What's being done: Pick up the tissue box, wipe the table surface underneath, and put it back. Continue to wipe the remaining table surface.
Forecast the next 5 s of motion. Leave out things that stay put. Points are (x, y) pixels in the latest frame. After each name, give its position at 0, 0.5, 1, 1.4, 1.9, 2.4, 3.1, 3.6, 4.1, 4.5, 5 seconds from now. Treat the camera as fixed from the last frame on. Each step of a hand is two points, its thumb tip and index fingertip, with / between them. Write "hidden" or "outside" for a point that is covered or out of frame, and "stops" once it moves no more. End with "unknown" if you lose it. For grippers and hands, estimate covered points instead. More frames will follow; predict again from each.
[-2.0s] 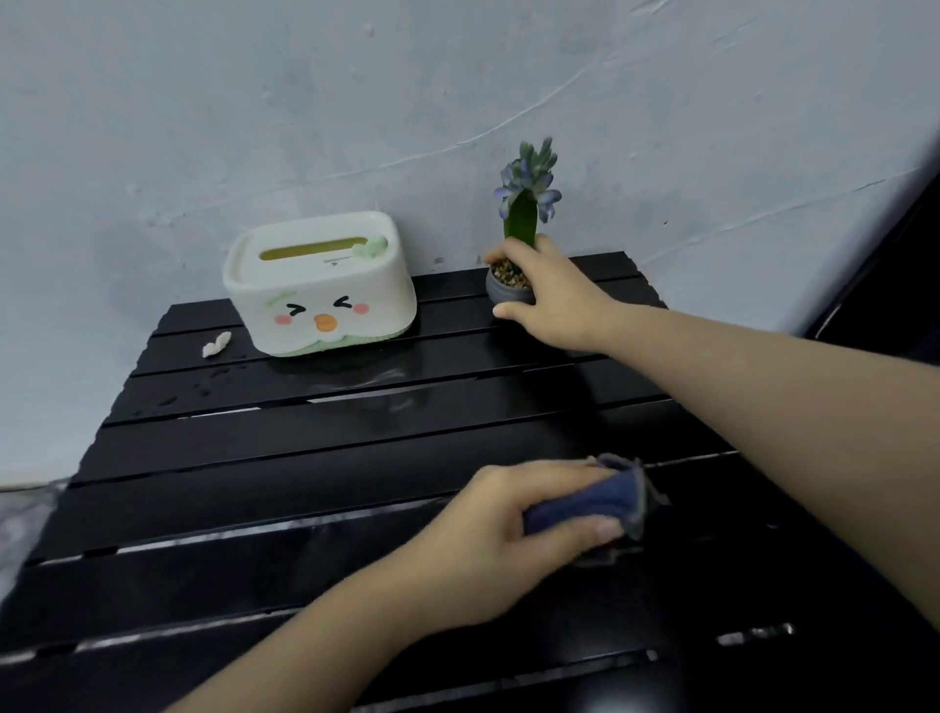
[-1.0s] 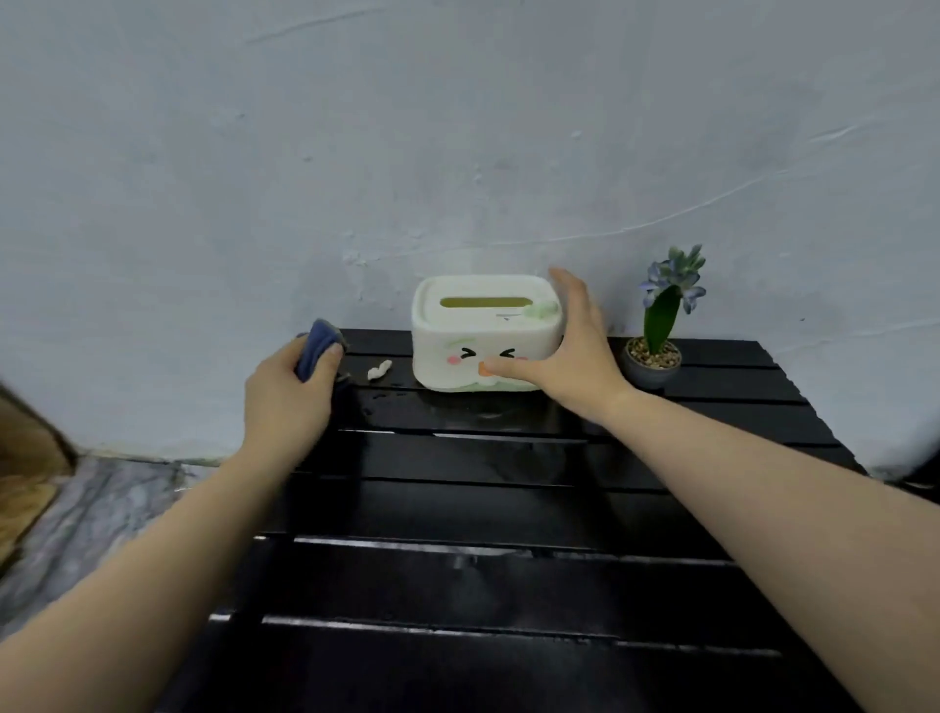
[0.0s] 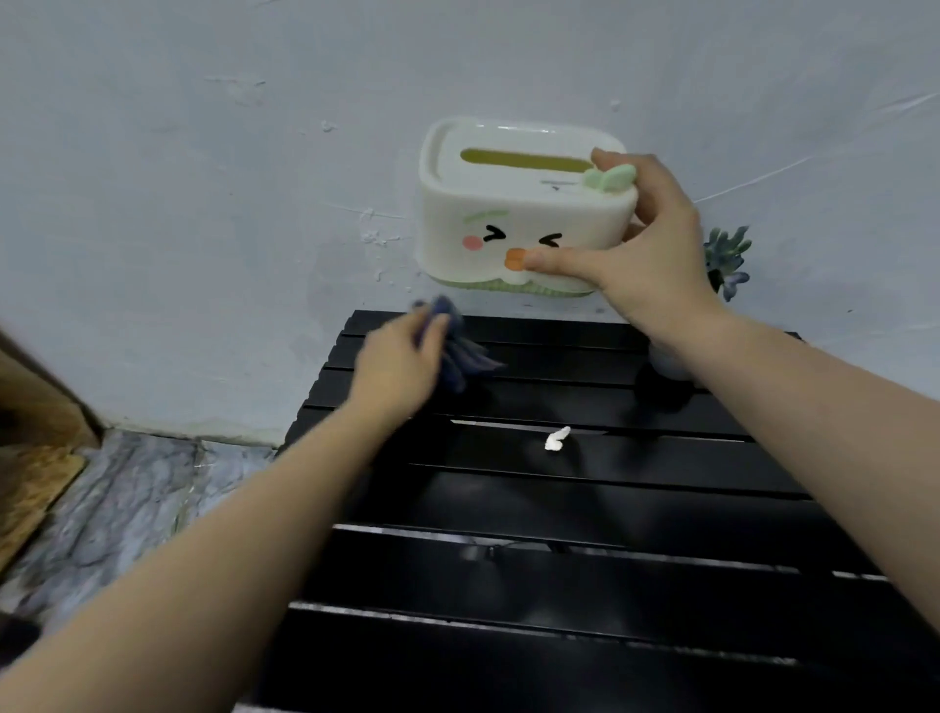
white tissue box with cartoon face: (524, 207) (555, 205) (539, 214) (523, 245) (511, 292) (492, 321) stops
blue cloth: (452, 347) (549, 355) (427, 355) (415, 363) (506, 426) (357, 406) (637, 474) (529, 453) outside (793, 554) outside
small white paper scrap: (557, 438) (557, 438) (557, 438) (557, 438) (557, 438) (557, 438) (644, 505) (630, 502) outside outside outside
left hand: (441, 321)/(443, 314) (541, 353)/(529, 331) (409, 311)/(423, 311) (427, 367)/(418, 338) (490, 422)/(503, 417) (385, 406)/(378, 379) (648, 476)/(659, 466) (538, 470)/(517, 432) outside (830, 563)/(820, 529) outside
right hand: (523, 250)/(587, 163) (557, 244)/(619, 164) (534, 247)/(600, 177) (513, 282)/(578, 219) (504, 333)/(564, 256) (488, 360)/(544, 283) outside/(828, 627) outside/(843, 661) outside outside outside

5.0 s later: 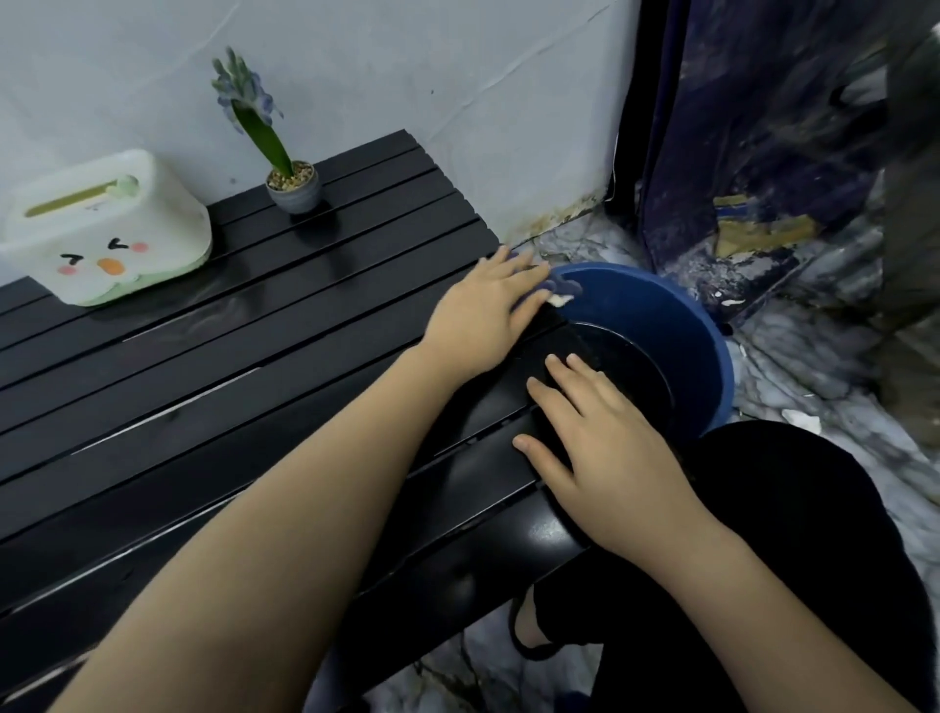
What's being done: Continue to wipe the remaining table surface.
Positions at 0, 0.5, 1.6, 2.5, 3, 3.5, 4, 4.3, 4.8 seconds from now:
blue cloth: (543, 284) (291, 399) (557, 283) (475, 226) (508, 258) (25, 559) (92, 663) (35, 692) outside
left hand: (542, 292)/(545, 266) (296, 393)/(311, 361) (549, 264)/(556, 251) (470, 231)/(470, 214) (495, 227)/(513, 237) outside outside outside outside
right hand: (519, 433)/(529, 374) (521, 447)/(530, 382) (525, 446)/(538, 395) (502, 421)/(519, 380) (497, 425)/(510, 378) (234, 577)/(250, 514) (187, 625)/(205, 566) (190, 629)/(205, 570) (203, 607)/(217, 559)

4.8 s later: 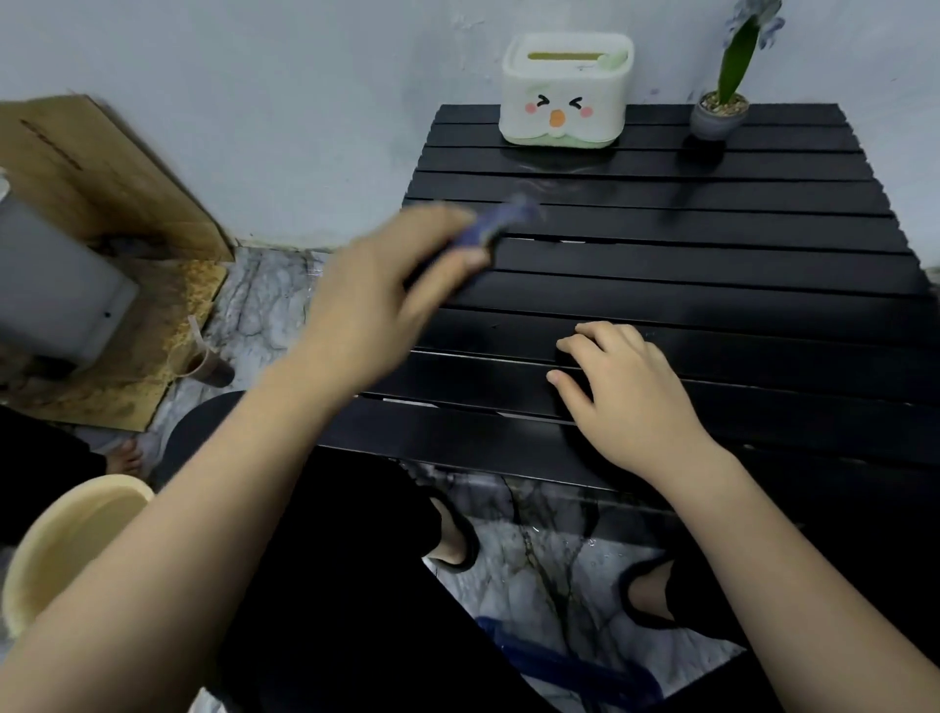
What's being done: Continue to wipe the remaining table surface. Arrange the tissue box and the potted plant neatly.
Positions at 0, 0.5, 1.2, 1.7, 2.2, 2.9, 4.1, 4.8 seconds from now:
white tissue box with cartoon face: (566, 90) (566, 90) (566, 90) (566, 90) (566, 90) (570, 79) (541, 218) (535, 218)
blue cloth: (485, 228) (465, 339) (490, 371) (476, 388) (454, 371) stops
left hand: (476, 245)/(478, 239) (484, 337)/(446, 278) (491, 366)/(473, 307) (520, 318)/(502, 278) (531, 103)/(514, 37) (540, 126)/(524, 36) (512, 275)/(477, 166) (750, 239)/(754, 185)
right hand: (561, 371)/(568, 351) (571, 367)/(569, 353) (569, 371)/(569, 355) (568, 333)/(570, 292) (611, 107)/(640, 38) (589, 122)/(613, 37) (569, 280)/(613, 162) (730, 133)/(736, 96)

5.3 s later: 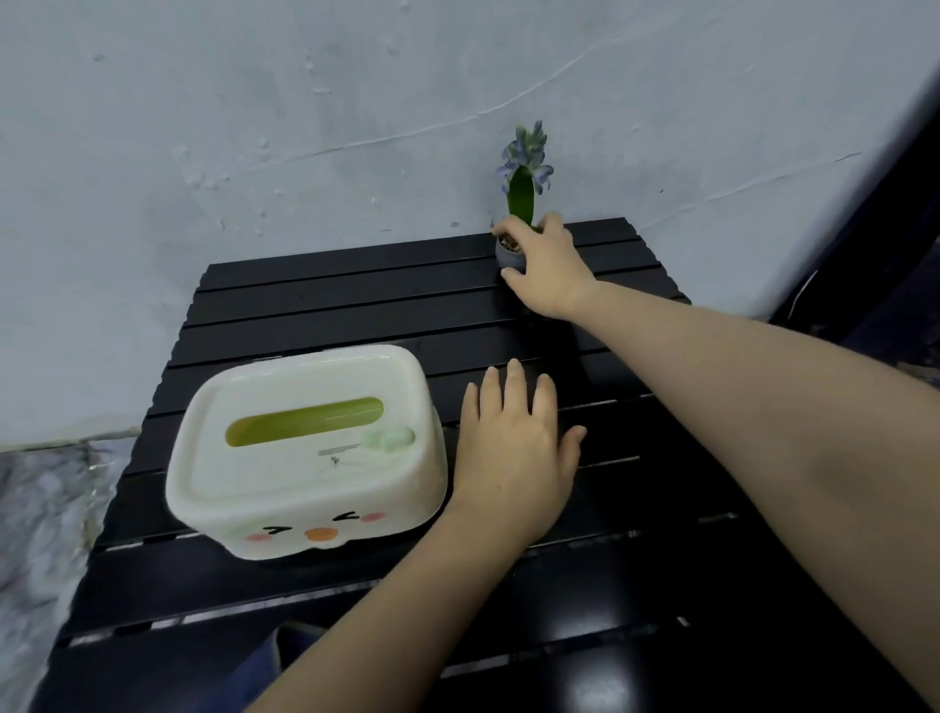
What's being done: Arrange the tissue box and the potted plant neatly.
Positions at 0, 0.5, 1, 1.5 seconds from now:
small potted plant with blue flowers: (519, 213) (527, 260) (492, 414) (483, 411)
left hand: (575, 425)/(541, 371) (598, 481)/(572, 435) (479, 679)/(454, 613) (471, 684)/(450, 619)
right hand: (509, 268)/(499, 237) (511, 334)/(494, 290) (475, 499)/(452, 444) (470, 496)/(451, 433)

